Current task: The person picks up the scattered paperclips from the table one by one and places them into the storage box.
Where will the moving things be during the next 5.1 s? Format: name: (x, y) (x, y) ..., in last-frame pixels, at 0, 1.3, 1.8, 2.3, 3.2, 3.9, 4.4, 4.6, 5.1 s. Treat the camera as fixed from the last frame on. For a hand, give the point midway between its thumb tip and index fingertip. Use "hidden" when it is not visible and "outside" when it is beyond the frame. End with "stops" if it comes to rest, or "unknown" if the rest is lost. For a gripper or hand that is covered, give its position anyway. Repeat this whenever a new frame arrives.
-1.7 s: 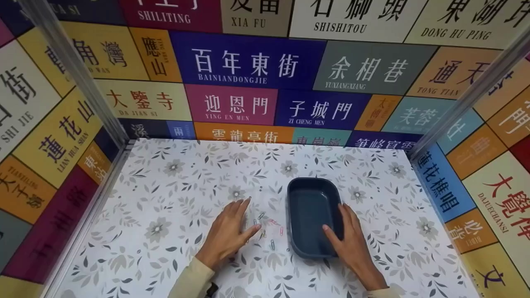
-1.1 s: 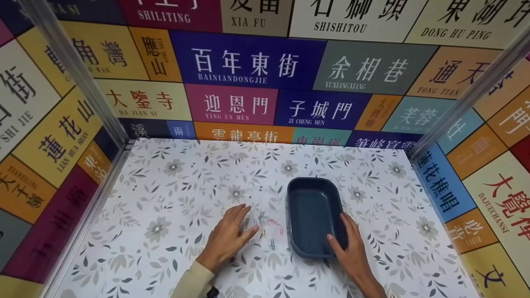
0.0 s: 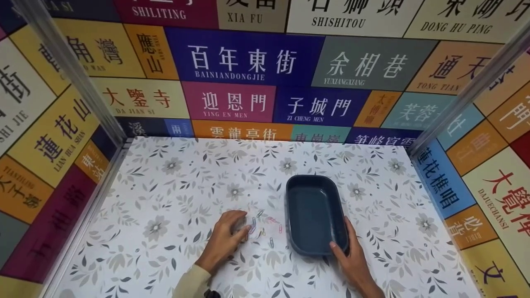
red paperclip: hidden (241, 232) (241, 232) (240, 232) (238, 230) (250, 221) (254, 219) (258, 217) (270, 215)
left hand: (254, 216) (246, 231) (243, 231) (242, 229) (242, 227) (253, 218) (257, 217) (261, 215) (272, 212)

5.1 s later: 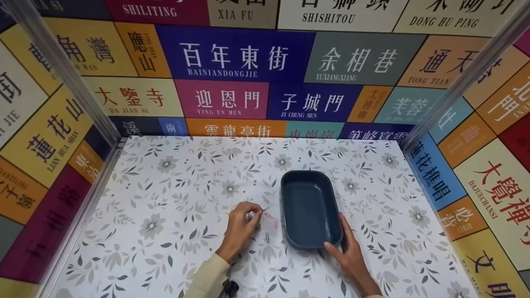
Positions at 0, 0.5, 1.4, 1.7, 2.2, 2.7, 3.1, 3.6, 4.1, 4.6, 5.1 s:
red paperclip: (265, 210) (276, 206) (293, 204) (299, 205) (306, 208) (314, 212) (318, 217) hidden hidden hidden (318, 231)
left hand: (267, 207) (278, 203) (295, 201) (300, 202) (307, 204) (316, 208) (320, 213) (322, 214) (322, 219) (322, 224) (322, 217)

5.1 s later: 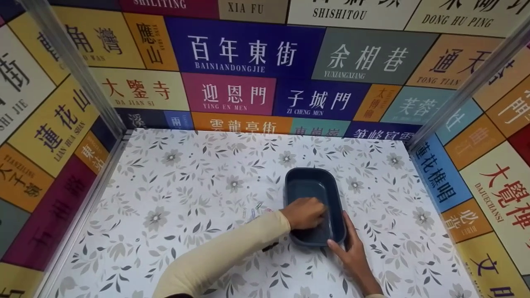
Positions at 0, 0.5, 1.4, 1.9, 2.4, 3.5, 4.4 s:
left hand: (326, 214) (331, 206) (320, 201) (301, 195) (282, 192) (265, 197) (264, 203)

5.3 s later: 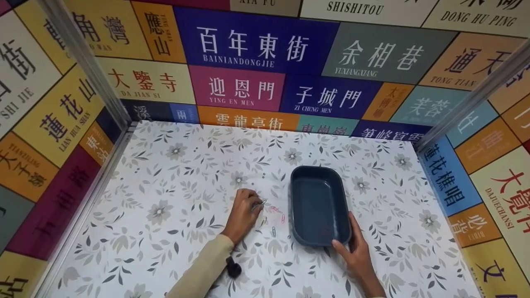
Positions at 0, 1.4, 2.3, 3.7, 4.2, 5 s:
green paperclip: (263, 203) (263, 201) (268, 196) (293, 191) (308, 193) (324, 202)
left hand: (267, 201) (265, 197) (272, 191) (296, 187) (310, 188) (326, 198)

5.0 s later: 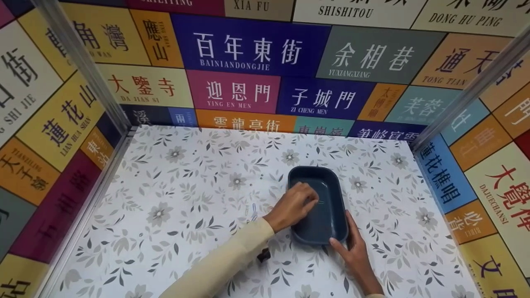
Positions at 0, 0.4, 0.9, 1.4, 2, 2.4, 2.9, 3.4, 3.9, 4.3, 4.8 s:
green paperclip: (320, 201) (326, 204) (330, 205) (334, 209) hidden hidden hidden hidden hidden hidden hidden
left hand: (322, 197) (328, 198) (333, 197) (336, 202) (332, 211) (331, 213) (330, 214) (338, 206) (325, 202) (313, 200) (296, 198)

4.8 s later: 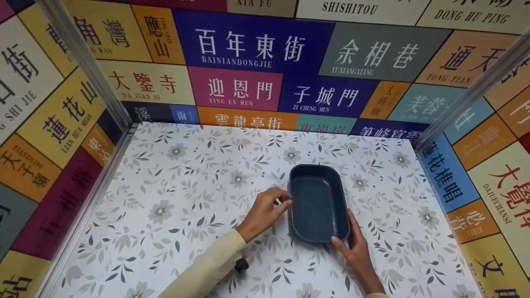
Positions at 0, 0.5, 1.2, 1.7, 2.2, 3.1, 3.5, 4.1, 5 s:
left hand: (298, 196) (281, 198) (258, 199) (252, 200) (253, 206) (252, 205) (251, 205) (251, 205) (255, 202)

